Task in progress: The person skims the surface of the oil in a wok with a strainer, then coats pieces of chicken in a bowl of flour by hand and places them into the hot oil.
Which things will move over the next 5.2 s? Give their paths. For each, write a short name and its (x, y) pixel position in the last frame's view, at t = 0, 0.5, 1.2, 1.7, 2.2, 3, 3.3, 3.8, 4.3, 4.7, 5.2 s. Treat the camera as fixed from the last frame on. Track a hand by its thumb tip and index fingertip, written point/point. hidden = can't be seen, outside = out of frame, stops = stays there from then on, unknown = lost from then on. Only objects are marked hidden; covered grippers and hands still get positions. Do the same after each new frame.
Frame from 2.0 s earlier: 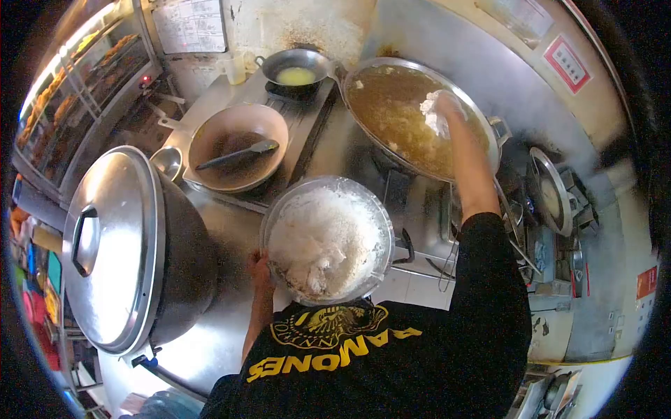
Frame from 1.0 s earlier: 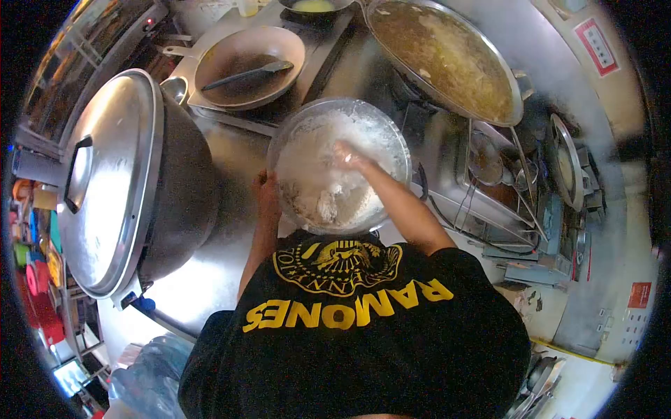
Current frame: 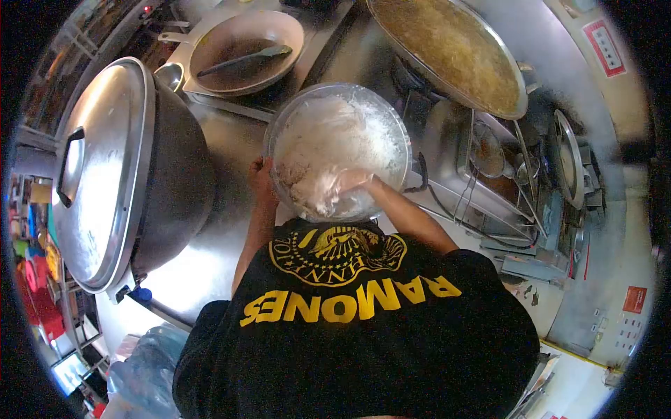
flour-coated chicken piece: (326, 190) (356, 169) (356, 168) (352, 173) (351, 173) (355, 154) (355, 147) (448, 24) (434, 23) hidden hidden
right hand: (330, 201)/(324, 190) (362, 178)/(372, 161) (359, 180)/(372, 169) (347, 172)/(361, 161) (349, 176)/(362, 162) (366, 151)/(369, 142) (376, 137)/(375, 133) (457, 17)/(455, 10) (447, 6)/(458, 6) (370, 95)/(366, 87) (297, 154)/(289, 140)

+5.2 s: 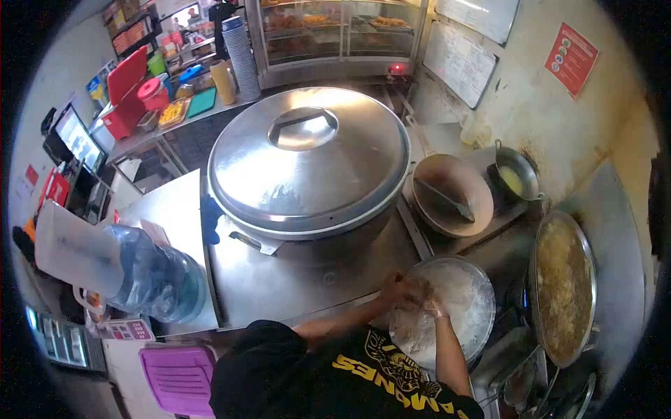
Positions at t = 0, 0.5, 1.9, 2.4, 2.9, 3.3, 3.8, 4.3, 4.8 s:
flour-coated chicken piece: (411, 297) (412, 300) (481, 318) (575, 315) (572, 313) hidden hidden hidden hidden
flour-coated chicken piece: hidden hidden hidden hidden hidden hidden hidden (399, 321) (437, 313)
right hand: (417, 292)/(421, 277) (414, 310)/(417, 289) (484, 331)/(488, 326) (580, 315)/(592, 310) (577, 308)/(580, 312) (596, 294)/(595, 298) (425, 328)/(430, 324) (396, 318)/(397, 309) (429, 322)/(437, 314)

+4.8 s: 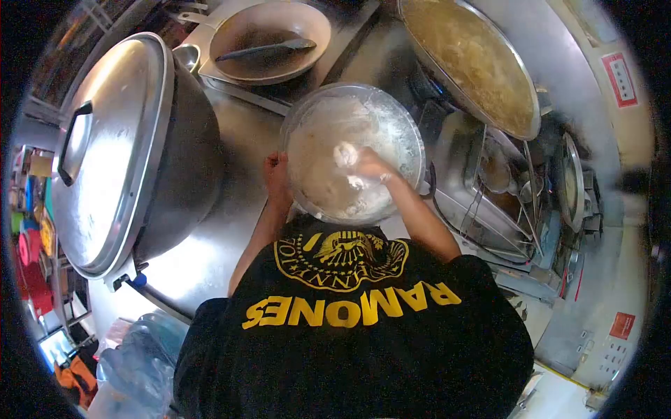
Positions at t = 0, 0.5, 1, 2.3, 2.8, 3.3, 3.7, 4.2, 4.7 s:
flour-coated chicken piece: (346, 156) (343, 177) (365, 169) (456, 91) (487, 96) hidden hidden hidden hidden
flour-coated chicken piece: hidden hidden hidden hidden hidden hidden (333, 189) (362, 182) (339, 183)
right hand: (346, 171)/(348, 157) (347, 179)/(344, 165) (369, 163)/(368, 160) (475, 106)/(467, 92) (509, 99)/(515, 95) (355, 175)/(345, 170) (335, 190)/(334, 182) (365, 185)/(363, 173) (333, 186)/(317, 166)

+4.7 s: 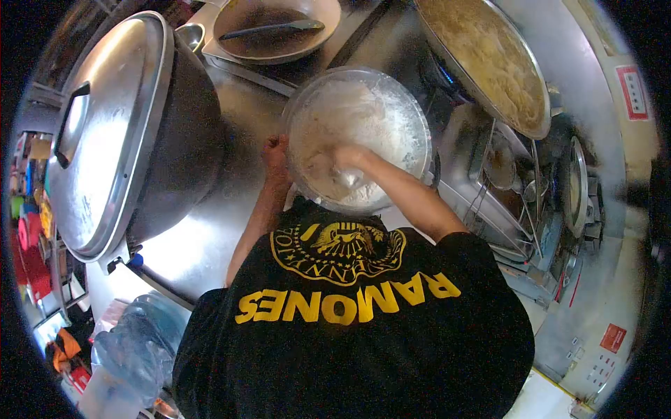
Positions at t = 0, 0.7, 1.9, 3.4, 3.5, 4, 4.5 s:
flour-coated chicken piece: (342, 168) (370, 159) (489, 81) hidden hidden hidden hidden
right hand: (335, 171)/(320, 149) (380, 164)/(381, 151) (518, 91)/(511, 74) (348, 148)/(359, 137) (332, 150)/(346, 135) (331, 163)/(334, 143) (329, 198)/(341, 194)

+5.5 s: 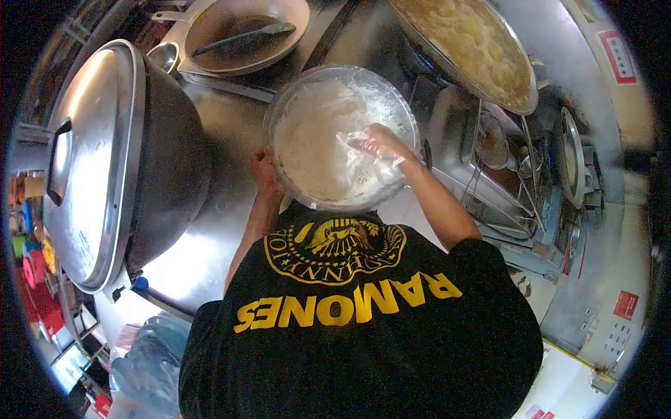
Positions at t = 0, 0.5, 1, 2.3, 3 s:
clear bowl of flour: (342, 138) (343, 138) (345, 135) (355, 231) (434, 374)
left hand: (270, 147)/(266, 146) (271, 151)/(272, 149) (274, 151)/(273, 150) (274, 236)/(281, 233) (441, 346)/(439, 344)
right hand: (352, 150)/(354, 140) (360, 168)/(363, 167) (348, 190)/(344, 181) (395, 270)/(390, 262) (403, 395)/(403, 391)

